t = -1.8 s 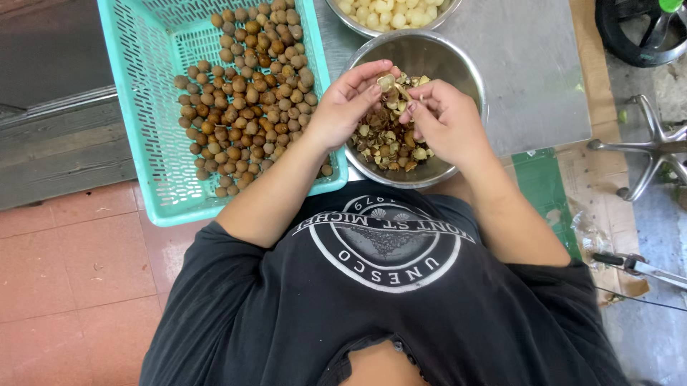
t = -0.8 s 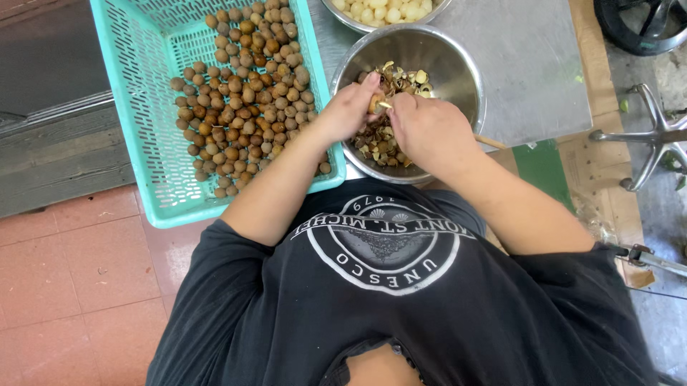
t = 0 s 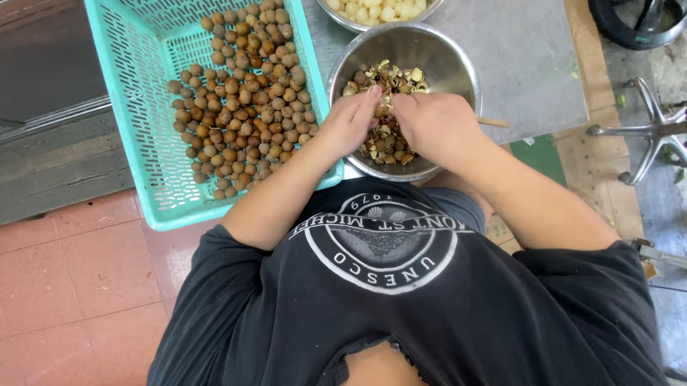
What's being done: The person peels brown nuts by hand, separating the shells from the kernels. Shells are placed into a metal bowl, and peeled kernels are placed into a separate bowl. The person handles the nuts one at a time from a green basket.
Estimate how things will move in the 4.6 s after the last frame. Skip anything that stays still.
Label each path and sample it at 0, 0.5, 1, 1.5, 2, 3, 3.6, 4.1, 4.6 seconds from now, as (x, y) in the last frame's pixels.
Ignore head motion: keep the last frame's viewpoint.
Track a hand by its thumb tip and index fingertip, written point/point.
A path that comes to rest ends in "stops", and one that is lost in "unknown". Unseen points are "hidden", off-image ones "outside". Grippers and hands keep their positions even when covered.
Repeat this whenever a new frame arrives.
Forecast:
thin wooden-handled pitting tool: (447, 114) (415, 110) (416, 97) (413, 89) (407, 108) hidden (406, 105) (432, 104) (426, 100)
round longan fruit: (381, 103) (376, 104) (384, 93) (386, 93) (366, 71) hidden hidden hidden hidden
round longan fruit: hidden hidden hidden hidden hidden hidden (314, 52) (368, 77) (364, 75)
left hand: (373, 90)/(372, 120) (369, 79)/(382, 119) (382, 103)/(388, 78) (375, 93)/(379, 79) (358, 79)/(357, 57) (313, 61)/(317, 45) (305, 55)/(305, 31) (359, 76)/(370, 60) (358, 72)/(367, 62)
right hand: (398, 113)/(406, 110) (398, 106)/(394, 123) (396, 98)/(399, 87) (396, 85)/(397, 82) (389, 100)/(394, 87) outside (399, 101)/(386, 90) (391, 97)/(374, 61) (384, 90)/(369, 64)

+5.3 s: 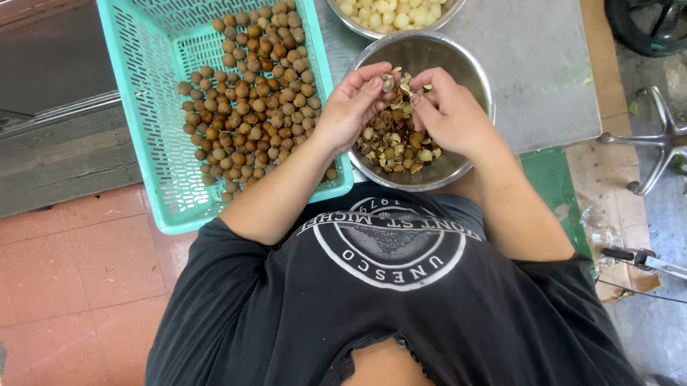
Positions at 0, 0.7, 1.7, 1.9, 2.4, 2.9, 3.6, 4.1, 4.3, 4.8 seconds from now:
thin wooden-handled pitting tool: (427, 100) (414, 105) (436, 113) (431, 113) (435, 110) (436, 123) (454, 114) (427, 118) (418, 119) (421, 119)
round longan fruit: (386, 83) (381, 78) (375, 73) (374, 72) (377, 82) (376, 101) (389, 102) (387, 109) (380, 114) (385, 109)
left hand: (379, 84)/(389, 69) (374, 82)/(378, 62) (369, 77)/(373, 62) (364, 74)/(370, 60) (371, 78)/(379, 68) (379, 70)/(380, 102) (389, 92)/(385, 107) (386, 98)/(378, 115) (378, 87)/(378, 112) (381, 85)/(375, 122)
right hand: (418, 103)/(418, 90) (408, 101)/(408, 92) (401, 100)/(404, 95) (399, 98)/(401, 89) (398, 96)/(399, 91) (389, 112)/(397, 110) (405, 109)/(411, 106) (403, 117)/(409, 121) (399, 113)/(402, 119) (406, 114)/(409, 116)

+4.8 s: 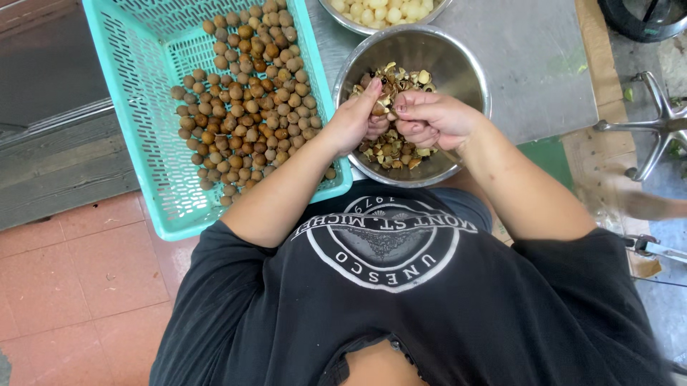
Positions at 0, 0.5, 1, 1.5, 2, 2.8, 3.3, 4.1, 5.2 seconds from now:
thin wooden-handled pitting tool: (416, 115) (418, 98) (415, 95) (411, 83) (415, 97) (425, 102) (440, 111) (429, 116) (438, 127)
round longan fruit: (380, 105) (387, 90) (387, 86) (390, 86) (380, 79) (371, 74) (382, 87) (390, 95) hidden
left hand: (375, 81)/(370, 119) (382, 96)/(386, 79) (381, 98)/(392, 66) (381, 92)/(388, 72) (374, 84)/(383, 62) (359, 76)/(370, 57) (381, 91)/(382, 78) (375, 84)/(388, 80) (289, 88)/(279, 53)
right hand: (401, 110)/(405, 112) (399, 105)/(402, 86) (398, 95)/(399, 78) (400, 80)/(402, 76) (400, 99)/(403, 85) (406, 96)/(411, 94) (402, 101)/(383, 72) (403, 101)/(392, 78) (426, 138)/(430, 97)

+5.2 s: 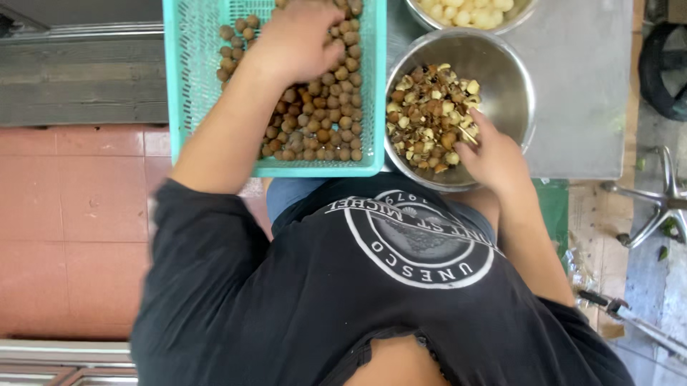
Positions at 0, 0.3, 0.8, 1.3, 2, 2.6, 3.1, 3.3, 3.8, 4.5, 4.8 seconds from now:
thin wooden-handled pitting tool: (472, 142) (465, 141) (460, 145) (453, 147) (444, 149) (448, 153) (491, 108) (507, 116) (491, 119) (469, 105) (492, 124)
round longan fruit: hidden hidden hidden hidden hidden hidden (416, 60) (427, 77) (436, 82) (443, 79) (449, 86)
left hand: (342, 62)/(342, 24) (332, 143)/(351, 98) (303, 21)/(303, 13) outside (407, 3)/outside (333, 1)/outside (410, 55)/(429, 57) (424, 79)/(441, 69) (432, 79)/(440, 89) (439, 92)/(455, 64) (437, 96)/(452, 70)
right hand: (458, 149)/(473, 111) (452, 152)/(467, 116) (453, 148)/(449, 138) (447, 147)/(439, 138) (439, 148)/(430, 139) (443, 154)/(433, 141) (447, 97)/(443, 55) (455, 106)/(442, 66) (453, 95)/(451, 72) (467, 108)/(470, 97) (470, 98)/(470, 90)

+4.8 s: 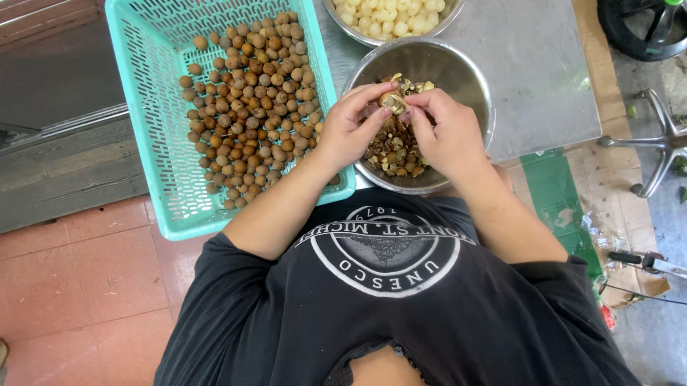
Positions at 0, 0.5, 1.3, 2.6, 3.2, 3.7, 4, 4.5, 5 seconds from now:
thin wooden-handled pitting tool: (440, 127) (445, 129) (446, 141) (445, 136) (437, 138) (436, 141) (430, 142) (438, 136) (443, 134)
round longan fruit: (392, 102) (388, 103) (376, 119) (383, 110) (382, 109) (379, 112) (373, 111) (382, 111) (376, 121)
left hand: (386, 113)/(391, 87) (384, 110)/(387, 83) (368, 97)/(389, 120) (377, 104)/(394, 99) (376, 104)/(392, 99) (371, 101)/(391, 104) (362, 92)/(378, 108) (373, 95)/(381, 96) (376, 90)/(380, 126)
right hand: (412, 109)/(411, 101) (409, 112)/(407, 104) (399, 125)/(409, 125) (408, 125)/(407, 118) (405, 127)/(404, 119) (400, 127)/(400, 121) (390, 129)/(389, 118) (399, 119)/(398, 114) (393, 128)/(395, 125)

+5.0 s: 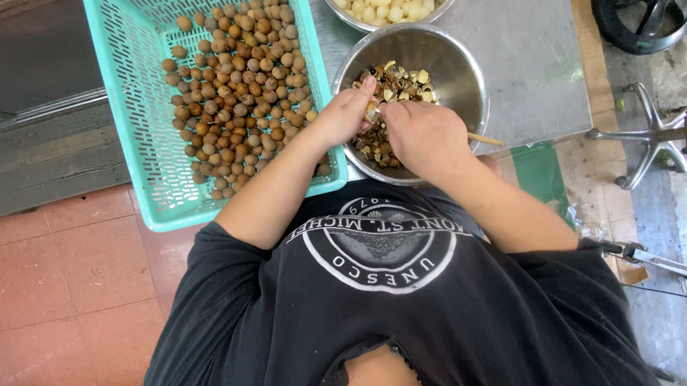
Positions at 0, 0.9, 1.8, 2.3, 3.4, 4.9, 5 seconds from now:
thin wooden-handled pitting tool: (441, 127) (418, 122) (417, 90) (412, 93) (437, 112) (412, 52) (412, 86)
round longan fruit: (371, 112) (379, 115) (395, 87) (393, 91) (382, 81) stops
left hand: (372, 80)/(375, 117) (371, 91)/(378, 118) (383, 94)/(393, 82) (385, 96)/(393, 87) (371, 88)/(370, 76) (366, 123)/(358, 92) (328, 107)/(320, 75)
right hand: (389, 120)/(392, 117) (392, 122)/(391, 128) (399, 92)/(401, 88) (394, 90)/(398, 84) (399, 101)/(392, 66) (404, 57)/(405, 15) (405, 95)/(408, 53)

